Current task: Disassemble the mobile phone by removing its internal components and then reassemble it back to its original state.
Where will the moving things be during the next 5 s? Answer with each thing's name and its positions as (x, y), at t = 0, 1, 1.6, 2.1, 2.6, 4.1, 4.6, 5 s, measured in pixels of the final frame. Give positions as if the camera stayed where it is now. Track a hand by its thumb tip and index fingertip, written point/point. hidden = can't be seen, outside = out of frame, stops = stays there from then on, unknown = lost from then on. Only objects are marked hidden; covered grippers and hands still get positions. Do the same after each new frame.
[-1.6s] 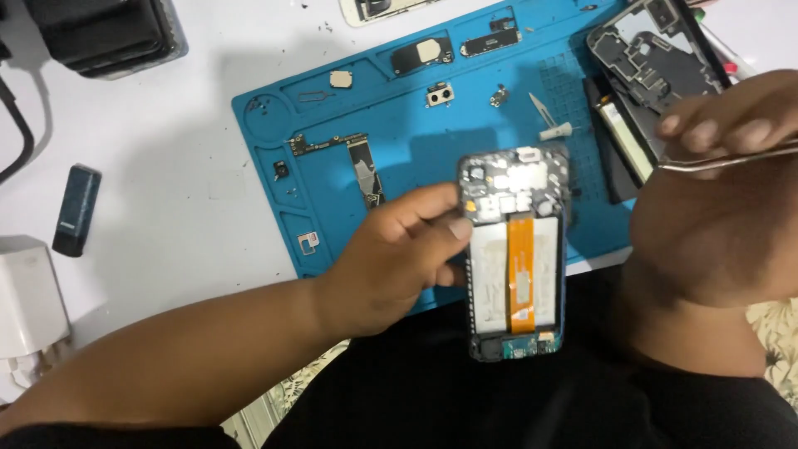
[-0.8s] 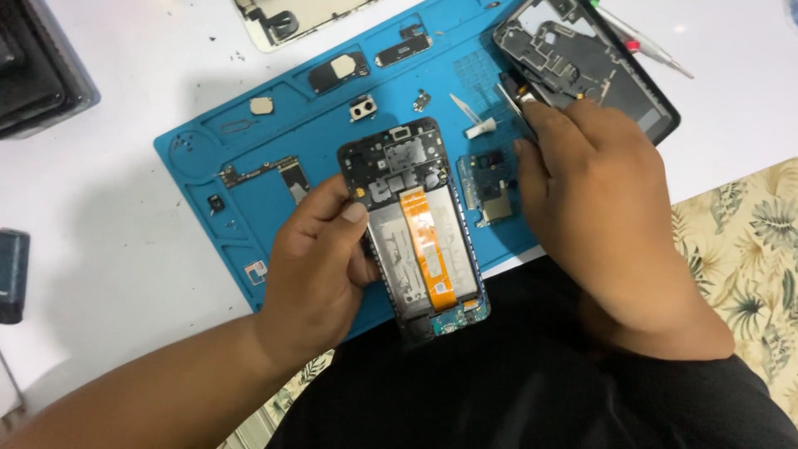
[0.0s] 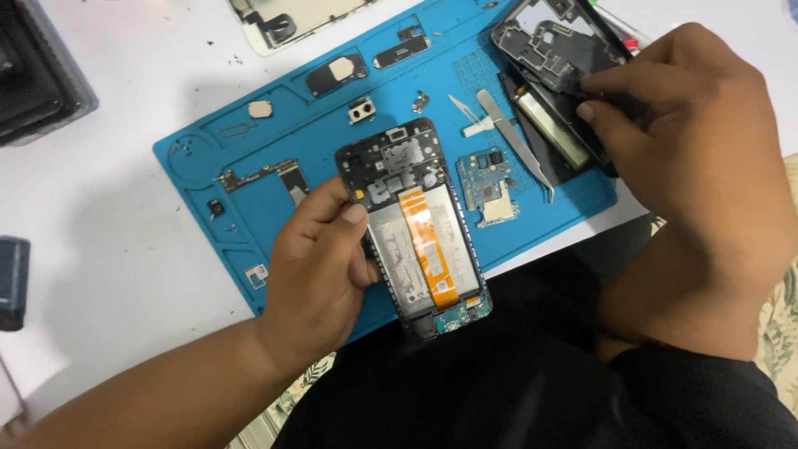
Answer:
phone chassis with orange flex cable: (414, 231) (429, 227) (427, 218) (426, 219) (429, 221) (423, 221) (423, 225) (425, 228)
small round vibration motor: hidden (467, 166) (481, 161) (469, 161) (434, 171) (440, 174) stops
left hand: (355, 207)/(379, 176) (376, 207)/(403, 180) (376, 209)/(404, 188) (377, 211)/(404, 184) (381, 210)/(408, 188) (368, 201)/(390, 167) stops
right hand: (591, 106)/(588, 79) (470, 174)/(476, 154) (480, 172)/(491, 148) (484, 157)/(476, 152) (463, 176)/(432, 182) (620, 107)/(612, 86) (502, 220)/(493, 157) (496, 227)/(492, 159)

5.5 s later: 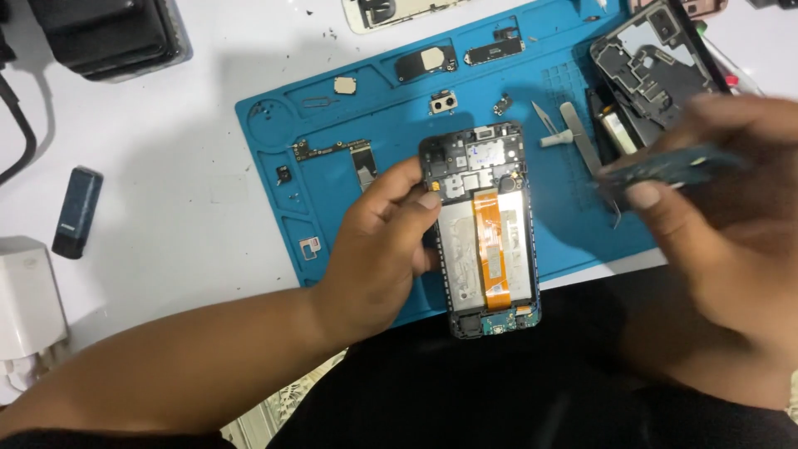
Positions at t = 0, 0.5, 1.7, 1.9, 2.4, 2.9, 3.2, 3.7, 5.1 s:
phone chassis with orange flex cable: (481, 231) (481, 234) (483, 235) (486, 235) (487, 237) (488, 244) (488, 244) (489, 244) (493, 253)
blue phone motherboard: (667, 168) (531, 124) (638, 104) (607, 105) (536, 149) (506, 157) (505, 155) (504, 155) (547, 157)
small round vibration motor: (507, 185) (510, 187) (511, 192) (515, 196) (517, 198) (518, 202) (518, 203) (519, 203) (528, 217)
left hand: (432, 195)/(454, 160) (435, 197)/(457, 163) (457, 219)/(471, 171) (460, 223)/(474, 170) (463, 223)/(479, 172) (462, 224)/(479, 175) (461, 222)/(477, 173) (463, 222)/(476, 167) (470, 229)/(483, 171)
right hand: (626, 193)/(683, 111) (549, 160)/(599, 55) (702, 112)/(663, 97) (611, 130)/(643, 51) (568, 144)/(595, 112) (544, 162)/(557, 130) (550, 156)/(554, 124) (557, 147)/(552, 119) (563, 141)/(583, 85)

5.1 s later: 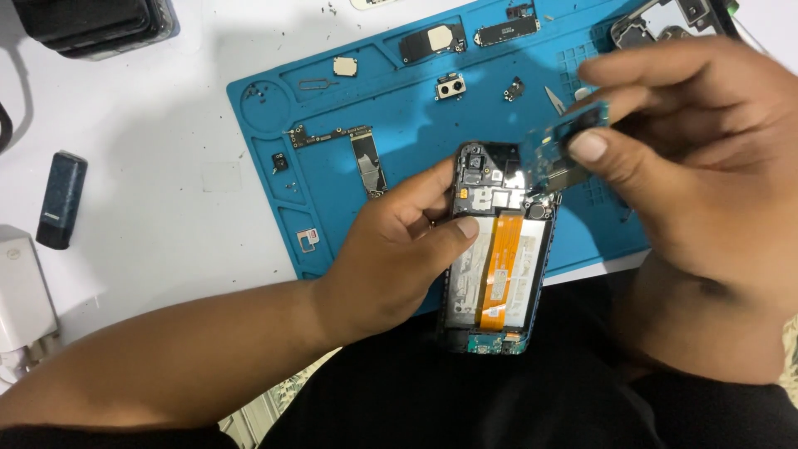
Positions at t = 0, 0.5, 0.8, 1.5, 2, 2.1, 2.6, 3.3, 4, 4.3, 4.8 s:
blue phone motherboard: (565, 150) (549, 160) (532, 172) (512, 187) (503, 186) (505, 185) (521, 168) (520, 172) (513, 176) (509, 182) (505, 188)
left hand: (474, 223)/(489, 161) (479, 226)/(488, 152) (480, 228)/(494, 152) (481, 231)/(493, 153) (476, 225)/(494, 167) (475, 223)/(492, 167) (478, 224)/(495, 158) (476, 222)/(492, 156) (491, 244)/(497, 164) (506, 264)/(492, 152) (510, 268)/(488, 148)
right hand: (578, 130)/(602, 68) (556, 140)/(549, 93) (543, 156)/(530, 110) (531, 178)/(510, 151) (517, 177)/(511, 155) (519, 171)/(513, 151) (548, 141)/(548, 102) (546, 152)/(556, 110) (537, 156)/(544, 125) (534, 163)/(536, 130) (524, 165)/(524, 142)

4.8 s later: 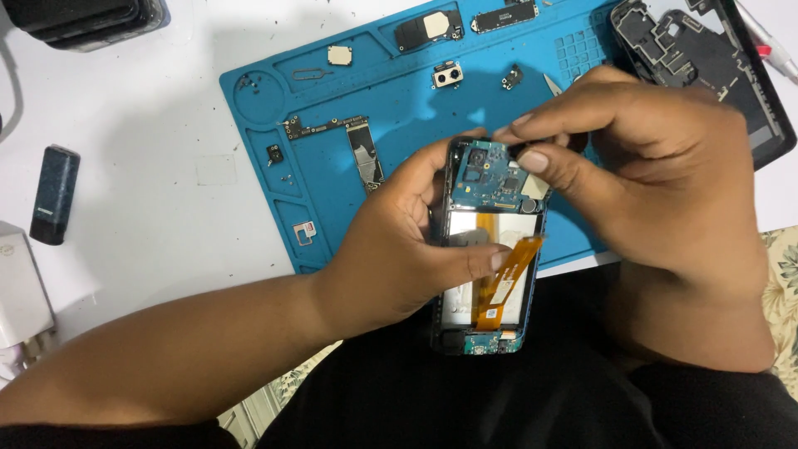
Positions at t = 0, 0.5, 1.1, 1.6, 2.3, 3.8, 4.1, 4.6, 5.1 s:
phone chassis with orange flex cable: (491, 246) (493, 239) (489, 235) (488, 231) (495, 237) (489, 238) (488, 240) (484, 244) (477, 277)
blue phone motherboard: (500, 176) (494, 173) (488, 169) (489, 169) (500, 183) (490, 177) (489, 177) (481, 178) (489, 216)
left hand: (506, 257)/(483, 137) (495, 231)/(481, 146) (458, 186)/(479, 167) (456, 184)/(477, 162) (469, 204)/(494, 165) (473, 211)/(483, 158) (471, 210)/(482, 160) (473, 210)/(484, 160) (479, 229)/(506, 183)
right hand: (519, 153)/(520, 129) (519, 153)/(527, 111) (502, 172)/(501, 132) (522, 155)/(514, 107) (511, 170)/(505, 152) (510, 167)/(517, 138) (508, 167)/(506, 139) (503, 174)/(502, 164) (513, 216)/(516, 198)

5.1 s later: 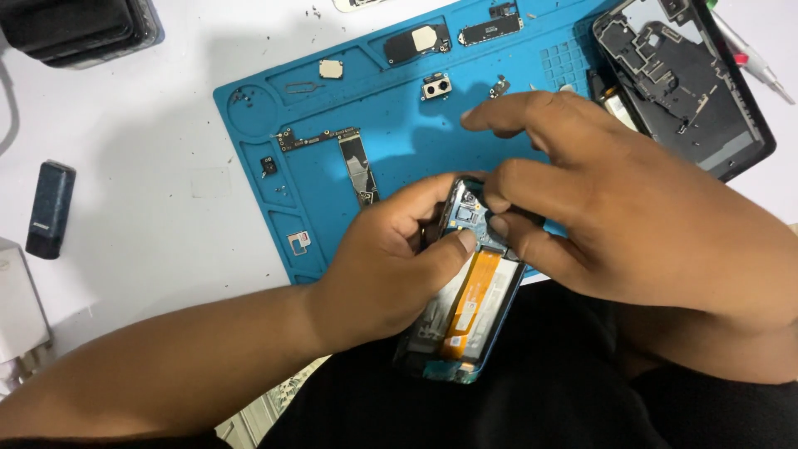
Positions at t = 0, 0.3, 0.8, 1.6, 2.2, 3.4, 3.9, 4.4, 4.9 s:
phone chassis with orange flex cable: (471, 281) (462, 286) (474, 274) (456, 288) (459, 278) (458, 266) (457, 261) (464, 250) (465, 247)
blue phone motherboard: (483, 221) (490, 234) (494, 221) (484, 234) (486, 220) (466, 199) (459, 192) stops
left hand: (473, 233)/(498, 188) (477, 238)/(502, 185) (469, 231)/(494, 173) (473, 239)/(499, 207) (469, 231)/(490, 177) (469, 222)/(493, 174) (453, 212)/(471, 214) (437, 195)/(460, 193) (434, 197)/(464, 180)
right hand: (506, 221)/(508, 204) (519, 229)/(511, 218) (524, 219)/(494, 190) (524, 221)/(521, 230) (525, 204)/(516, 213) (472, 220)/(468, 202) (461, 201)/(471, 200) (489, 223)/(470, 204) (468, 217)/(458, 195)

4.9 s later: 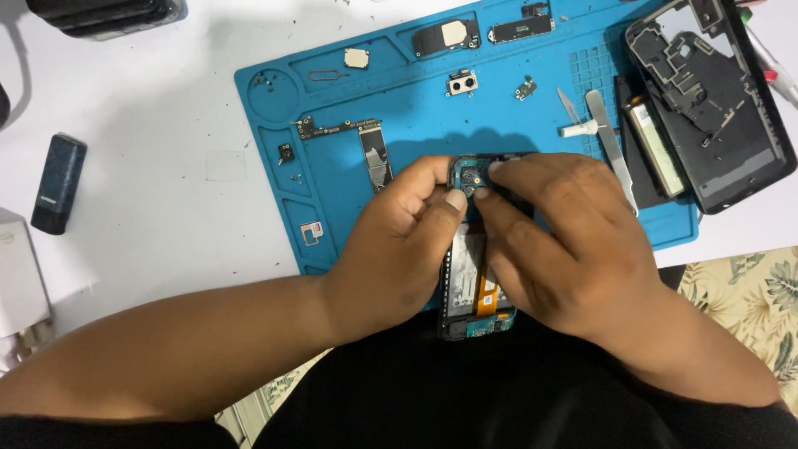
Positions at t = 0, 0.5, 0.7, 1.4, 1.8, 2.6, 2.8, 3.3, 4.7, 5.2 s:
blue phone motherboard: (481, 186) (500, 181) (501, 178) (500, 176) (501, 176) (502, 179) (500, 179) (491, 180) (483, 179) (480, 177)
black plastic motherboard cover: (678, 70) (678, 70) (682, 56) hidden hidden hidden (736, 72) stops
small front camera module: hidden hidden hidden (647, 45) (647, 45) (562, 128) (542, 147) (498, 158) (500, 150) (496, 149)
left hand: (459, 195)/(489, 180) (461, 185)/(486, 178) (463, 184)/(489, 175) (462, 183)/(488, 174) (461, 182)/(488, 168) (465, 183)/(489, 185) (464, 183)/(490, 184) (466, 183)/(485, 188) (463, 182)/(486, 177) (461, 180)/(476, 195)
right hand: (494, 217)/(485, 194) (621, 138)/(630, 104) (684, 94)/(717, 55) (782, 79)/(794, 72) (671, 58)/(695, 30) (700, 42)/(700, 19) (582, 134)/(576, 137) (520, 155)/(510, 151) (518, 183)/(512, 155) (505, 191)/(502, 161)

